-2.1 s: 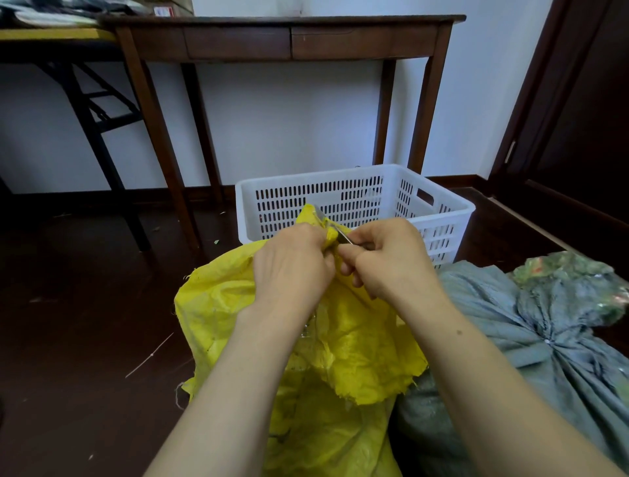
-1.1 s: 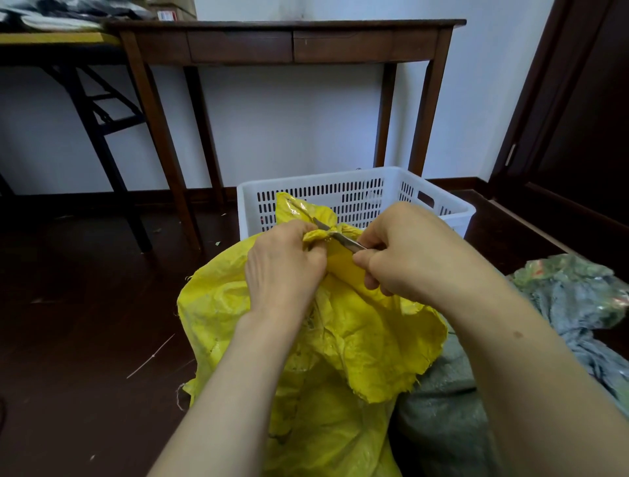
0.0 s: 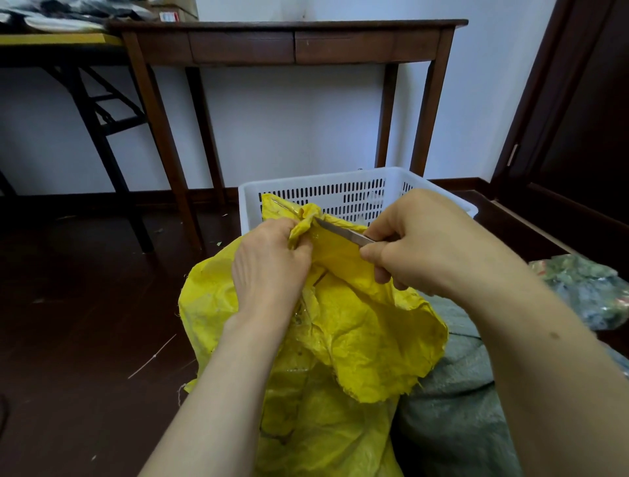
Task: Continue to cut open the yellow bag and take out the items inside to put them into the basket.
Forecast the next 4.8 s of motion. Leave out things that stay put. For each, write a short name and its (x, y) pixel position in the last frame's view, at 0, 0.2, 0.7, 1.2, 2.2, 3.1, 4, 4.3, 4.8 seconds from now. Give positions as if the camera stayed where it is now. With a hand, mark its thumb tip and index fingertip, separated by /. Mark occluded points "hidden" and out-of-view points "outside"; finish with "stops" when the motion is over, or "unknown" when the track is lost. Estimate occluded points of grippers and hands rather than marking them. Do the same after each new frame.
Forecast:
yellow woven bag: (319, 349) (319, 350) (323, 353) (315, 348) (322, 353) (313, 354) (311, 354) (317, 349) (312, 339)
small metal knife: (362, 239) (356, 240) (376, 228) (430, 229) (374, 230) (356, 236) (347, 242) (337, 237) (327, 227)
left hand: (299, 230)/(299, 242) (302, 234)/(293, 253) (330, 248)/(328, 252) (271, 216)/(282, 196) (302, 261)/(321, 229) (295, 211)/(303, 223) (285, 197)/(301, 218) (280, 212)/(295, 192) (290, 204)/(299, 222)
right hand: (366, 247)/(362, 259) (360, 244)/(353, 253) (346, 257)/(347, 234) (409, 240)/(409, 238) (327, 252)/(338, 236) (356, 232)/(360, 262) (346, 244)/(338, 230) (342, 244)/(332, 229) (330, 233)/(324, 216)

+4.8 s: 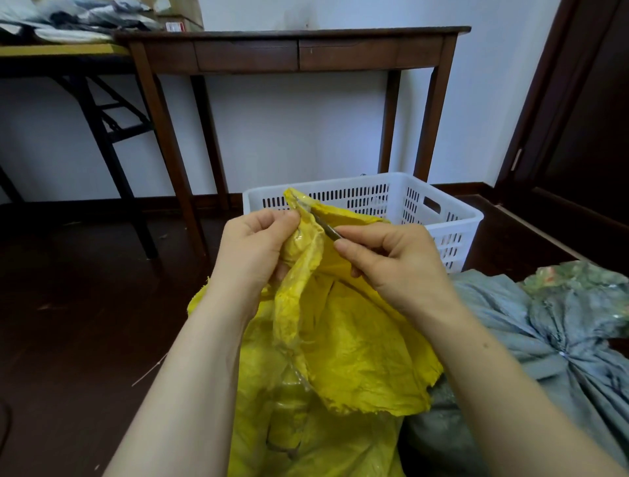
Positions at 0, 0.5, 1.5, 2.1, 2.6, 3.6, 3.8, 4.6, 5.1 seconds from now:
yellow woven bag: (319, 349) (322, 353) (332, 363) (328, 364) (326, 363) (319, 371) (310, 399) (313, 381) (315, 387)
small metal knife: (334, 235) (330, 235) (381, 228) (390, 223) (425, 228) (443, 256) (429, 285) (461, 275) (450, 282)
left hand: (297, 212)/(306, 230) (293, 219)/(303, 217) (360, 267)/(327, 214) (280, 226)/(311, 222) (277, 195)/(287, 222) (319, 246)/(352, 222) (329, 364)/(333, 296) (349, 348)/(357, 289) (351, 327)/(352, 275)
right hand: (337, 242)/(331, 224) (333, 242)/(327, 225) (353, 236)/(349, 224) (374, 238)/(368, 238) (376, 236)/(393, 214) (392, 257)/(395, 243) (412, 301)/(417, 302) (448, 253)/(440, 244) (441, 241)/(423, 245)

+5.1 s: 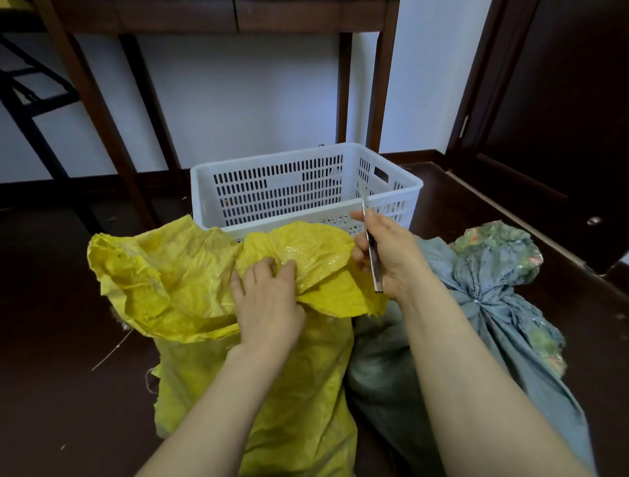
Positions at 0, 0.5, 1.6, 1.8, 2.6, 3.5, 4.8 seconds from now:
yellow woven bag: (255, 349) (254, 353) (256, 351) (256, 351) (255, 330) (256, 338) (259, 337)
small metal knife: (372, 248) (360, 253) (361, 212) (360, 215) (341, 206) (317, 213) hidden
left hand: (288, 295)/(288, 248) (287, 289)/(285, 247) (289, 286)/(281, 244) (296, 287)/(291, 231) (281, 243)/(313, 212) (273, 220)/(283, 210) (271, 293)/(282, 192)
right hand: (364, 212)/(349, 216) (341, 235)/(329, 234) (351, 230)/(345, 209) (352, 239)/(337, 215) (298, 253)/(311, 192) (267, 275)/(280, 222) (298, 236)/(317, 228)

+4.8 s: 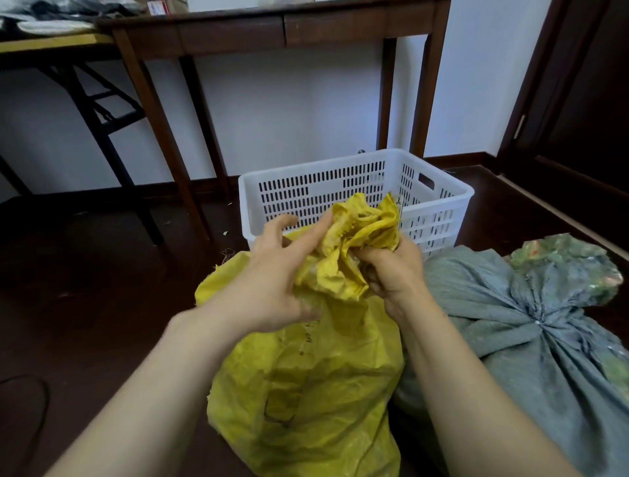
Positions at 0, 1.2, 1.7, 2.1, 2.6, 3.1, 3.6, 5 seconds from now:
yellow woven bag: (310, 349) (309, 337) (303, 320) (269, 334) (89, 58) outside outside (288, 67)
small metal knife: hidden (355, 227) (351, 236) (416, 267) outside outside outside (329, 56)
left hand: (322, 307)/(336, 209) (245, 294)/(229, 299) (223, 300)/(238, 311) (196, 325)/(198, 337) outside outside outside (297, 75)/(296, 77)
right hand: (348, 249)/(367, 243) (351, 255)/(358, 243) (346, 265)/(352, 255) (378, 297)/(392, 295) (327, 32)/(343, 37) outside outside/(333, 12) (309, 48)/(315, 68)

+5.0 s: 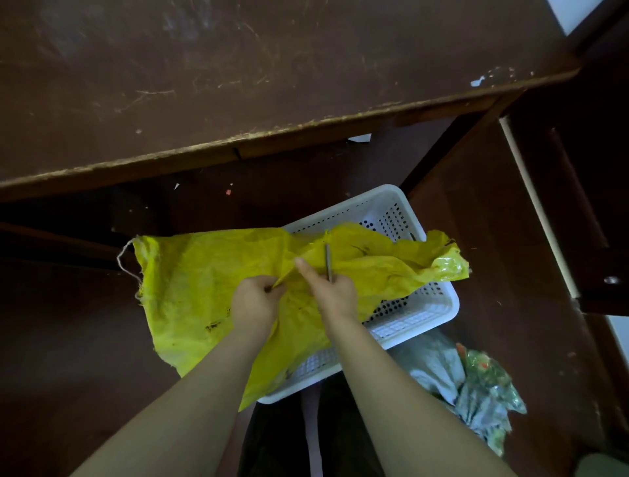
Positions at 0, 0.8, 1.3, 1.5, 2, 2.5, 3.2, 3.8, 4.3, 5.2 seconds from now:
yellow woven bag: (270, 295) (245, 313) (212, 322) (212, 327) (218, 368) (250, 351) (238, 326) (214, 332) (205, 378) (200, 335)
small metal knife: (328, 264) (308, 266) (343, 274) (325, 274) (210, 279) (292, 265) (328, 213) (313, 215) (184, 304) (254, 279)
left hand: (282, 285)/(282, 293) (150, 326)/(159, 345) (144, 310)/(154, 346) (145, 308)/(144, 351) (195, 340)/(190, 345) (246, 408)/(225, 367) (179, 332)/(170, 350) (117, 330)/(131, 317) (188, 351)/(160, 320) (78, 316)/(67, 323)
right hand: (297, 258)/(308, 281) (294, 295)/(301, 293) (329, 306)/(329, 306) (305, 306)/(308, 294) (195, 304)/(204, 309) (279, 295)/(274, 301) (312, 237)/(314, 261) (279, 240)/(274, 257) (166, 347)/(153, 367) (253, 304)/(260, 313)

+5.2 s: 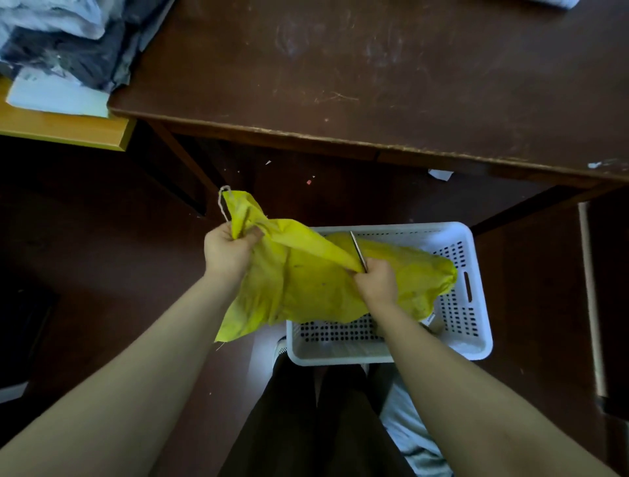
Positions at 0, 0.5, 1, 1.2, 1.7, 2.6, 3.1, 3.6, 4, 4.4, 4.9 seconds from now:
yellow woven bag: (319, 275) (323, 267) (327, 269) (321, 270) (329, 286) (352, 273) (369, 267) (360, 255) (354, 262) (348, 288) (322, 292)
small metal knife: (360, 253) (365, 241) (364, 231) (371, 239) (373, 241) (419, 221) (448, 207) (436, 183) (422, 191) (381, 226) (371, 258)
left hand: (261, 229)/(259, 230) (263, 219)/(262, 222) (263, 207)/(262, 210) (267, 209)/(263, 212) (292, 239)/(284, 239) (313, 244)/(305, 252) (342, 231)/(322, 236) (320, 212)/(307, 219) (318, 235)/(307, 229) (334, 255)/(328, 261) (305, 282)/(310, 276)
right hand: (352, 271)/(356, 279) (341, 262)/(359, 269) (338, 263)/(359, 261) (340, 270)/(366, 267) (349, 276)/(355, 242) (376, 235)/(381, 239) (402, 222)/(412, 221) (390, 206)/(398, 211) (377, 215)/(388, 222) (360, 264)/(358, 254) (364, 277)/(369, 281)

